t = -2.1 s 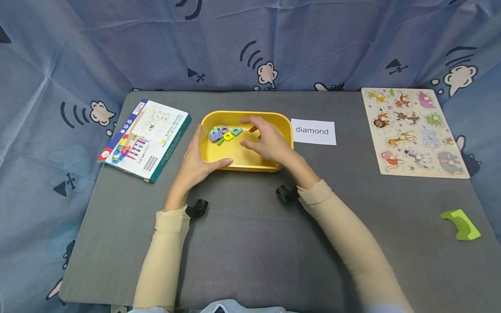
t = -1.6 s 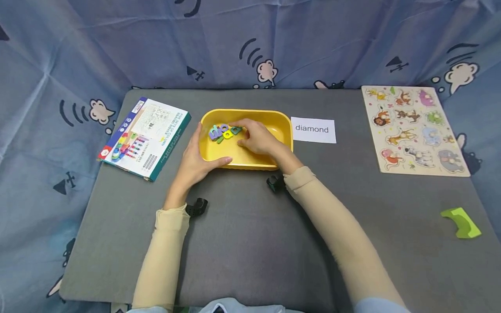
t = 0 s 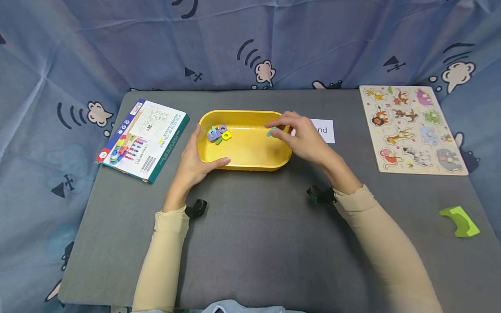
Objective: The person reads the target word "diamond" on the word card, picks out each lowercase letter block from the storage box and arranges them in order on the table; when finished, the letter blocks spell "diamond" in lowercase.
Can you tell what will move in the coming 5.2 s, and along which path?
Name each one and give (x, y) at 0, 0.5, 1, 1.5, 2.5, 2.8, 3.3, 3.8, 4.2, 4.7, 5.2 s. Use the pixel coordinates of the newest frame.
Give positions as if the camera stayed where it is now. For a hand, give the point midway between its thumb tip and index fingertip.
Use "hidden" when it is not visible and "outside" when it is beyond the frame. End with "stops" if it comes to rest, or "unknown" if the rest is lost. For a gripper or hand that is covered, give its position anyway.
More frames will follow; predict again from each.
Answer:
teal letter d block: (270, 133) (304, 138) (297, 155) stops
red letter i block: hidden hidden hidden hidden hidden hidden hidden hidden (248, 130) (304, 125) (312, 149)
right hand: (277, 130) (311, 136) (308, 153) (310, 138) (229, 140) (228, 144) (226, 136) (234, 137) (253, 130) (307, 126) (318, 148)

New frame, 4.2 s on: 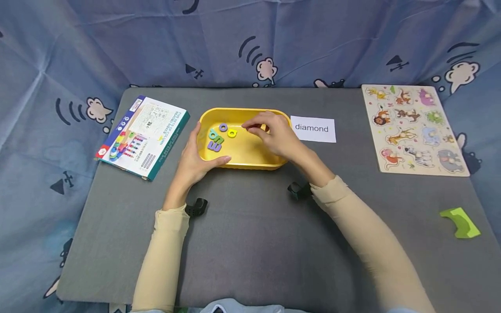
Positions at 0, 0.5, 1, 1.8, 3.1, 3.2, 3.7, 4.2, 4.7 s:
red letter i block: (249, 129) (305, 124) (313, 149) (308, 154) stops
right hand: (254, 129) (309, 125) (319, 148) (315, 156) (243, 130) (241, 131) (238, 133) (239, 138) (240, 142)

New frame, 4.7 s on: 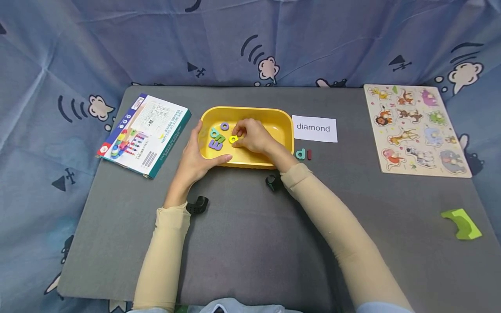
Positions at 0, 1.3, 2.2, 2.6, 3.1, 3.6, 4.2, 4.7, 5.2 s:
yellow letter a block: (233, 138) (291, 124) (319, 154) stops
right hand: (242, 141) (295, 125) (327, 155) (325, 156) (320, 142) (284, 131) (236, 142) (225, 144) (225, 147)

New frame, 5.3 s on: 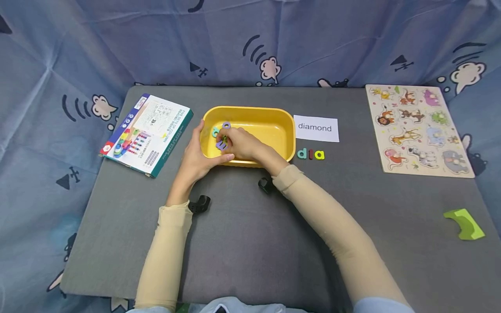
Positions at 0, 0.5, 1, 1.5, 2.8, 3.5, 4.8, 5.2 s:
purple letter m block: (222, 144) (235, 136) (264, 123) (314, 124) (333, 155) stops
purple letter o block: (226, 125) (226, 125) (226, 125) (226, 125) (226, 125) (226, 125) (226, 128) (238, 138)
right hand: (230, 146) (239, 140) (268, 125) (319, 127) (339, 153) (332, 139) (234, 132) (246, 138)

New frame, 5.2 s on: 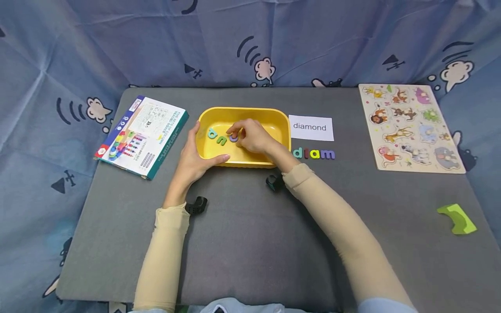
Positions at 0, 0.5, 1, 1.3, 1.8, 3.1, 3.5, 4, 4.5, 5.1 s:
purple letter o block: (233, 138) (238, 137) (263, 131) (296, 131) (339, 141) (341, 154) stops
green letter n block: (222, 140) (222, 140) (222, 140) (222, 140) (222, 140) (222, 140) (222, 140) (222, 140) (222, 140) (233, 135)
right hand: (241, 138) (244, 137) (268, 134) (302, 132) (344, 141) (329, 138) (279, 126) (236, 139) (230, 143) (238, 137)

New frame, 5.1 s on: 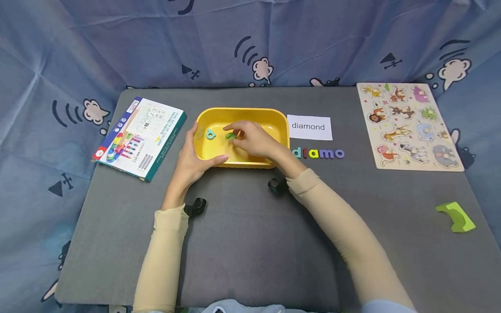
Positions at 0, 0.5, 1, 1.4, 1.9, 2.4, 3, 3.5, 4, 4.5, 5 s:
green letter n block: (231, 136) (264, 131) (305, 132) (347, 139) (350, 153) stops
teal letter d block: (211, 135) (211, 135) (211, 135) (211, 135) (211, 135) (211, 135) (211, 135) (211, 135) (210, 135) (217, 137) (228, 141)
right hand: (236, 137) (271, 134) (309, 134) (350, 140) (355, 154) (355, 149) (287, 113) (234, 134) (220, 138) (227, 140) (236, 145)

